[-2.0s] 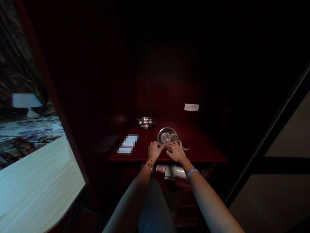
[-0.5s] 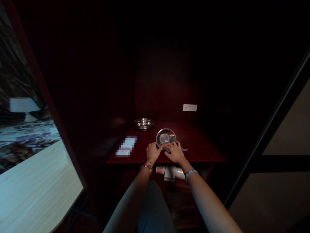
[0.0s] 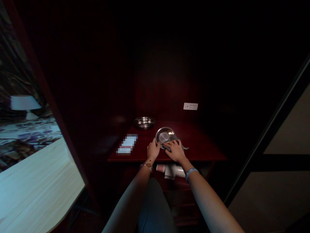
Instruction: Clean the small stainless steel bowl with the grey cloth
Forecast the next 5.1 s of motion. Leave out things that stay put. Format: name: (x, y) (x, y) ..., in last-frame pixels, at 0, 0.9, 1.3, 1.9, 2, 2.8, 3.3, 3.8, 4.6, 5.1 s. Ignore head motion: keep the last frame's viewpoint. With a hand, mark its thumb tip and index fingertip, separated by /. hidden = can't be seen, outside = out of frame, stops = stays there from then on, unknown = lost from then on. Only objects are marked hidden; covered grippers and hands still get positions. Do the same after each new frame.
grey cloth: (173, 142) (173, 139) (176, 143) (173, 138) (173, 140) (176, 140) (173, 140) (174, 142) (178, 136) (176, 136)
left hand: (159, 143)/(159, 141) (161, 144)/(163, 142) (161, 144)/(162, 142) (162, 144)/(163, 143) (162, 144)/(163, 143) (160, 143)/(160, 141) (159, 142)/(159, 141) (160, 142)/(156, 136) (159, 143)/(155, 134) (161, 142)/(157, 132)
right hand: (166, 150)/(163, 144) (166, 149)/(163, 140) (167, 147)/(167, 147) (166, 149)/(164, 140) (166, 150)/(162, 142) (168, 148)/(166, 144) (166, 150)/(163, 144) (166, 150)/(163, 144) (179, 138)/(180, 130) (174, 138)/(173, 139)

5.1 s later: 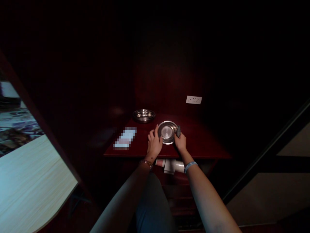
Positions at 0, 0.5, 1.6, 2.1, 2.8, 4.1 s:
small stainless steel bowl: (168, 132) (171, 129) (165, 136) (162, 137) (166, 137) hidden
grey cloth: (178, 132) (183, 135) (174, 131) (164, 134) (169, 130) (165, 133)
left hand: (162, 138)/(158, 127) (168, 138)/(173, 137) (159, 132)/(162, 131) stops
right hand: (176, 134)/(175, 135) (183, 131)/(179, 130) (174, 132)/(170, 130) (164, 140)/(160, 133) (175, 127)/(170, 130) (167, 135)/(163, 130)

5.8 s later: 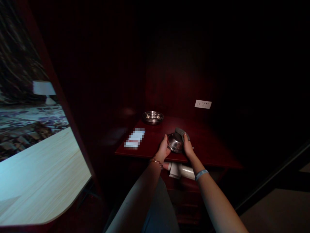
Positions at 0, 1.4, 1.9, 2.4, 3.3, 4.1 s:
grey cloth: (181, 135) (170, 136) (173, 135) (173, 134) (176, 135) (177, 135)
right hand: (185, 135)/(179, 135) (171, 143)/(167, 139) (171, 144)/(169, 135) (172, 142)/(170, 133) (181, 147)/(174, 133) (181, 146)/(175, 132)

